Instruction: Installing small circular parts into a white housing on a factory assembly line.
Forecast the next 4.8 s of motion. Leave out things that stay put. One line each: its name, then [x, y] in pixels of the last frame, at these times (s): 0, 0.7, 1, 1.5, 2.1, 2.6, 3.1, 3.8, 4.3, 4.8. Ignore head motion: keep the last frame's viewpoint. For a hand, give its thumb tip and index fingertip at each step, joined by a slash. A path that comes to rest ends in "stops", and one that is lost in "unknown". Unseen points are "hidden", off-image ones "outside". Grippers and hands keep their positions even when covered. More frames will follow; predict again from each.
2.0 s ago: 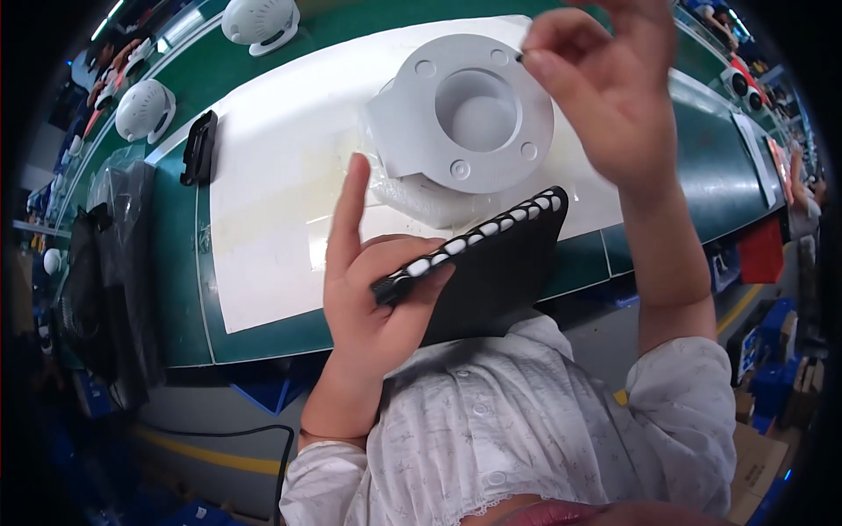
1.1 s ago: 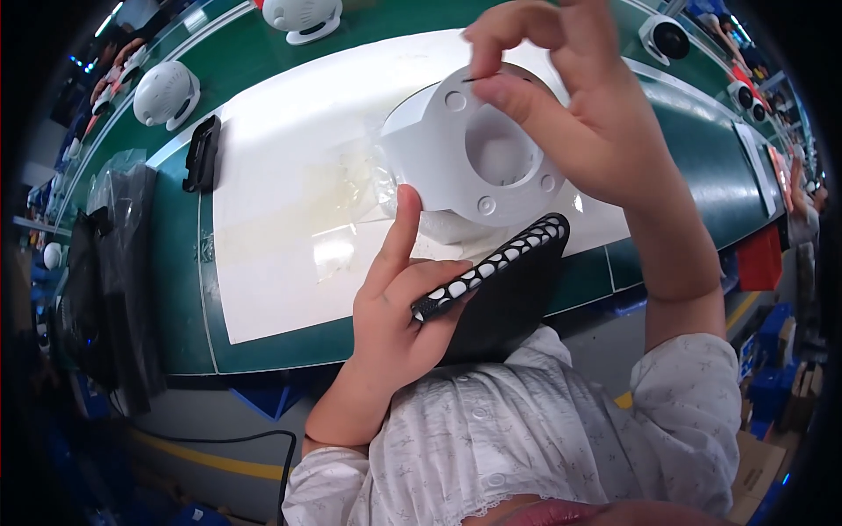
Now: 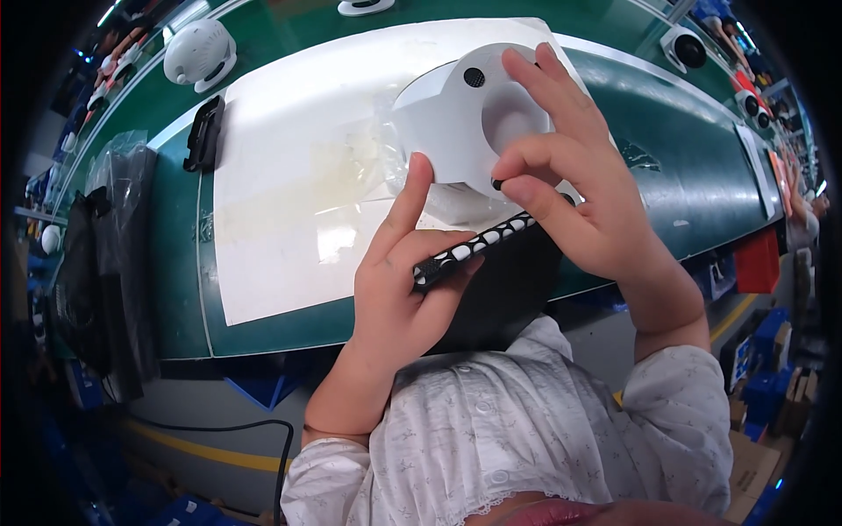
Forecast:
black sheet of adhesive pads: [497, 283] [490, 284] [496, 281] [499, 282] [499, 261] [494, 260] [492, 270] [475, 283] [475, 294] [467, 299]
white fan housing: [480, 125] [480, 125] [480, 125] [480, 125] outside [649, 49] stops
white fan housing: [366, 5] [366, 5] [366, 5] [366, 5] [366, 5] [366, 5] outside [485, 126] stops
left hand: [470, 259]/[468, 238] [458, 261]/[450, 248] [457, 260]/[449, 248] [456, 259]/[452, 247] [455, 281]/[444, 255] [455, 286]/[450, 258] [449, 289]/[446, 261] [449, 271]/[422, 245] [442, 275]/[424, 274] [444, 279]/[427, 277]
right hand: [521, 180]/[514, 172] [534, 230]/[540, 225] [568, 179]/[569, 157] [526, 87]/[515, 34] [535, 11]/[541, 10] [435, 12]/outside outside [531, 266]/[537, 205] [543, 239]/[550, 218] [522, 256]/[544, 253]

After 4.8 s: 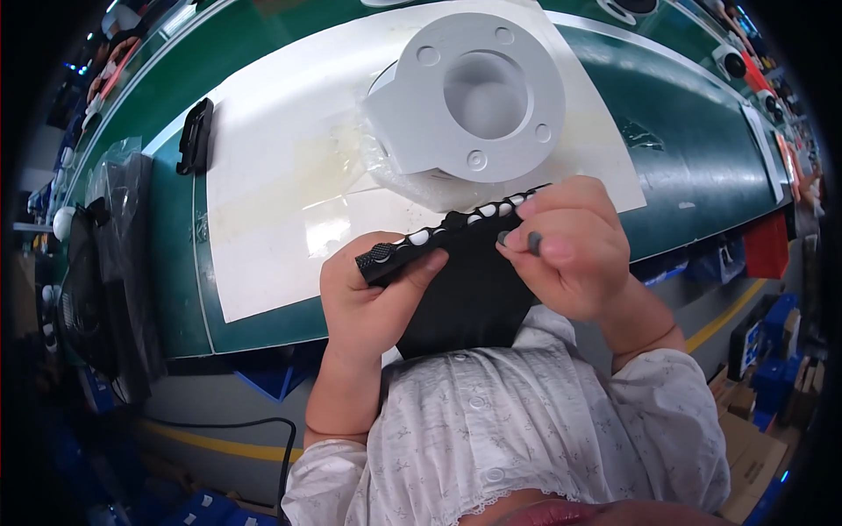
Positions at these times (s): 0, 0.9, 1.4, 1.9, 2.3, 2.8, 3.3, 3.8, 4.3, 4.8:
black sheet of adhesive pads: [460, 276] [508, 272] [506, 278] [500, 286] [496, 297] [488, 307] [481, 301] [488, 283] [495, 265] [497, 262]
small round black pad: [504, 238] [503, 31] [515, 45] [515, 45] [515, 45] [515, 45] [515, 45] [515, 45] [515, 45] [522, 30]
small round black pad: [534, 242] outside [471, 9] [436, 81] [426, 86] [426, 86] [426, 86] [426, 86] [426, 86] [448, 60]
small round black pad: hidden hidden hidden hidden [394, 9] [497, 205] [489, 184] [489, 184] [489, 184] [489, 162]
small round black pad: hidden hidden hidden hidden hidden hidden hidden hidden [543, 145] [549, 127]
left hand: [437, 257]/[419, 257] [468, 281]/[456, 258] [460, 289]/[443, 272] [458, 286]/[445, 278] [455, 292]/[438, 282] [455, 291]/[438, 283] [456, 286]/[436, 276] [457, 269]/[444, 257] [452, 264]/[440, 249] [448, 272]/[433, 255]

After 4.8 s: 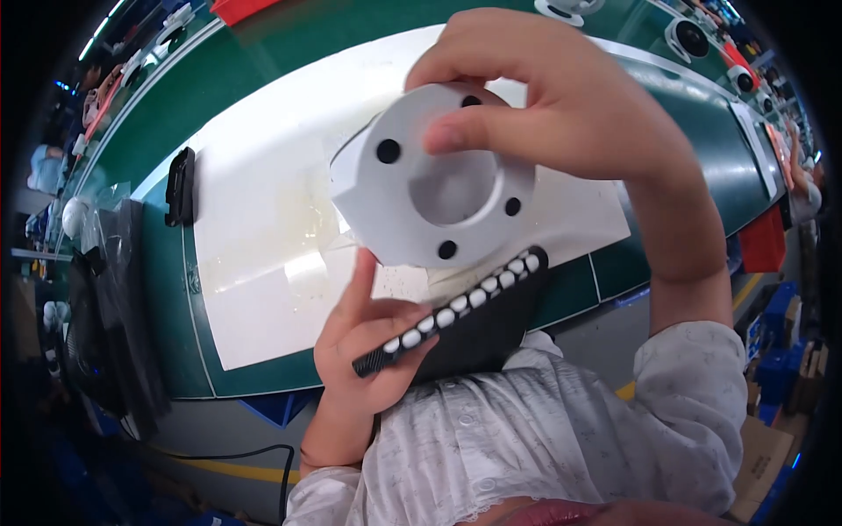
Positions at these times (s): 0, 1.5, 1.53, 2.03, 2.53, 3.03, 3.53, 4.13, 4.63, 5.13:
black sheet of adhesive pads: [474, 322] [465, 338] [463, 340] [458, 339] [455, 335] [434, 363] [442, 360] [482, 342] [478, 307] [468, 296]
white fan housing: [434, 178] outside stops
white fan housing: [568, 8] [548, 28] [533, 47] [433, 167] stops
small round black pad: hidden hidden hidden hidden hidden hidden hidden [508, 88] [464, 84] [464, 84]
small round black pad: hidden hidden hidden hidden hidden hidden hidden hidden [450, 52] [403, 112]
left hand: [427, 332]/[409, 321] [435, 357]/[420, 335] [435, 356]/[420, 332] [420, 350]/[407, 333] [417, 333]/[402, 337] [427, 339]/[424, 329] [429, 354]/[433, 330] [445, 333]/[433, 326] [432, 309]/[429, 295] [426, 292]/[417, 281]
right hand: [443, 109]/[437, 66] [628, 14]/outside [648, 26]/outside [553, 294]/[572, 214] [511, 287]/[523, 252] [448, 355]/[439, 354] [449, 364]/[432, 356] unknown

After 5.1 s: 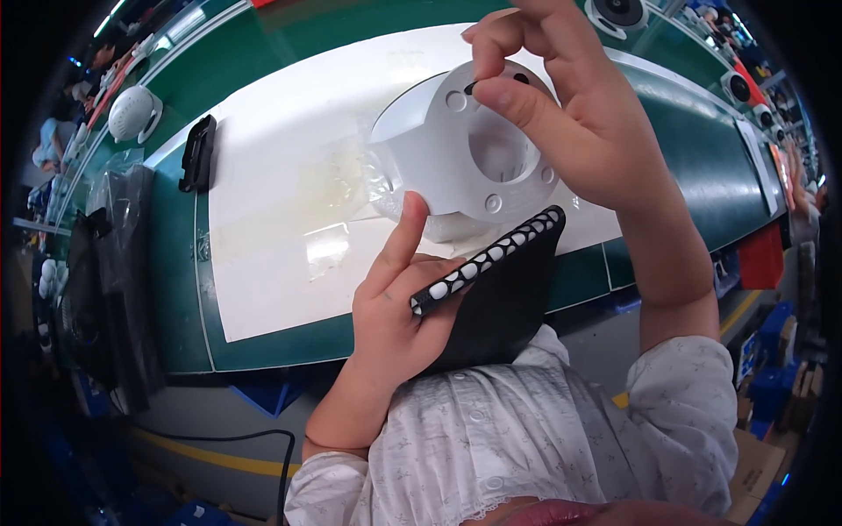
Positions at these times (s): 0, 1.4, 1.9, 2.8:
black sheet of adhesive pads: [497, 289] [483, 303] [494, 303] [472, 309]
white fan housing: [467, 145] [467, 145] [467, 145] [465, 93]
small round black pad: [521, 79] [521, 79] [521, 79] [500, 16]
small round black pad: [471, 88] [452, 86] [452, 86] [426, 52]
small round black pad: hidden [491, 190] [491, 190] [489, 159]
left hand: [454, 282]/[448, 269] [460, 279]/[445, 273] [457, 288]/[442, 286] [429, 315]/[417, 301]
right hand: [506, 117]/outside [513, 259]/[515, 237] [554, 188]/[556, 170] [550, 96]/[518, 87]

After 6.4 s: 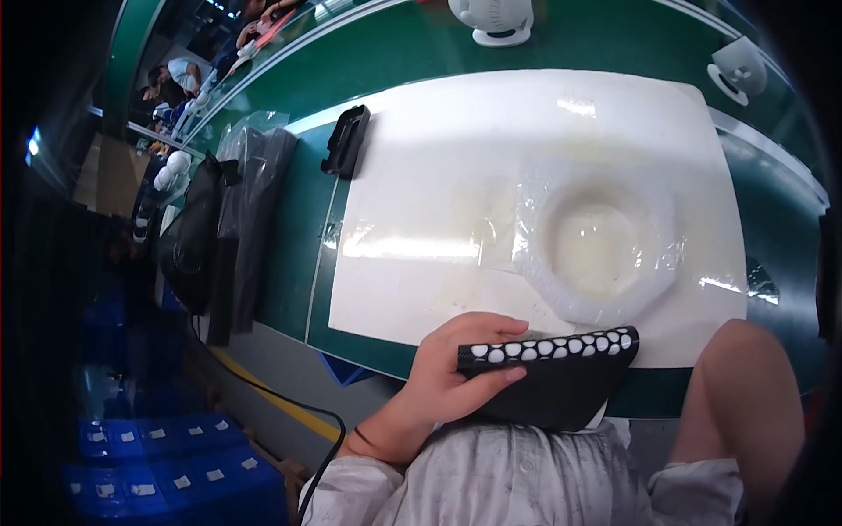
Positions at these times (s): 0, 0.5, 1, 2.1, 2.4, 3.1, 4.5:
black sheet of adhesive pads: [553, 375] [551, 377] [550, 376] [549, 379] [541, 378] [563, 390] [563, 395]
white fan housing: [492, 16] [492, 16] [492, 16] [611, 8] [661, 88] [625, 239] [625, 239]
left hand: [513, 374]/[510, 348] [513, 379]/[510, 354] [513, 375]/[514, 347] [506, 393]/[513, 367] [501, 376]/[501, 351] [534, 377]/[529, 348] [540, 375]/[526, 370]

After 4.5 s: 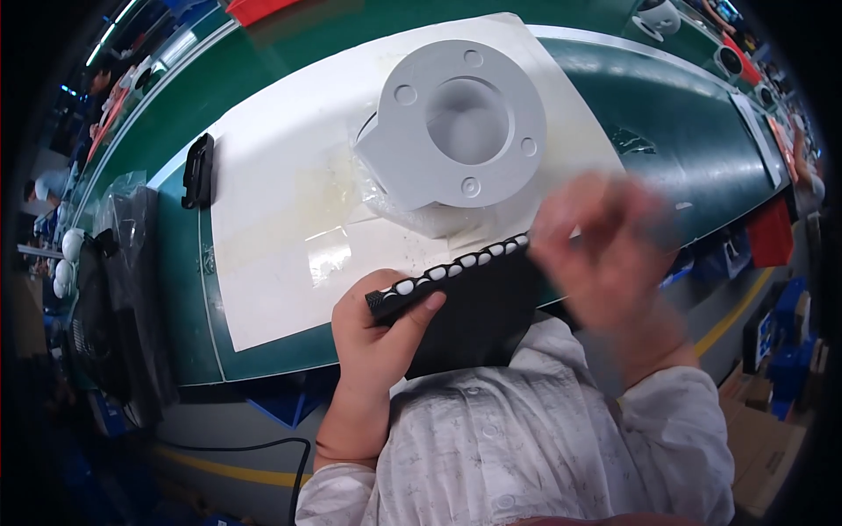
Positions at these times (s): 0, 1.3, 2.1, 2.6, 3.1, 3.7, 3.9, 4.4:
black sheet of adhesive pads: [467, 302] [472, 304] [477, 298] [475, 305] [470, 315] [487, 297] [482, 300] [437, 302]
white fan housing: [454, 126] [454, 126] [454, 126] [454, 126] [454, 126] [454, 126] [454, 126] [443, 92]
small round black pad: hidden [471, 60] [471, 60] [471, 60] [471, 60] [471, 60] [471, 60] [427, 38]
small round black pad: hidden hidden [465, 190] [464, 198] [464, 198] [464, 198] [464, 198] [433, 150]
small round black pad: hidden hidden hidden hidden hidden [526, 157] [521, 159] [508, 140]
left hand: [435, 293]/[419, 296] [440, 305]/[422, 297] [453, 281]/[440, 260] [458, 280]/[442, 254] [452, 280]/[439, 270] [452, 280]/[435, 280] [451, 280]/[433, 278] [402, 315]/[374, 302]
right hand: [533, 240]/[535, 198] [436, 83]/outside [485, 200]/[478, 185] [496, 280]/[488, 191] [476, 277]/[474, 269] [546, 168]/[547, 146] [558, 202]/[548, 163] [431, 45]/[436, 23]

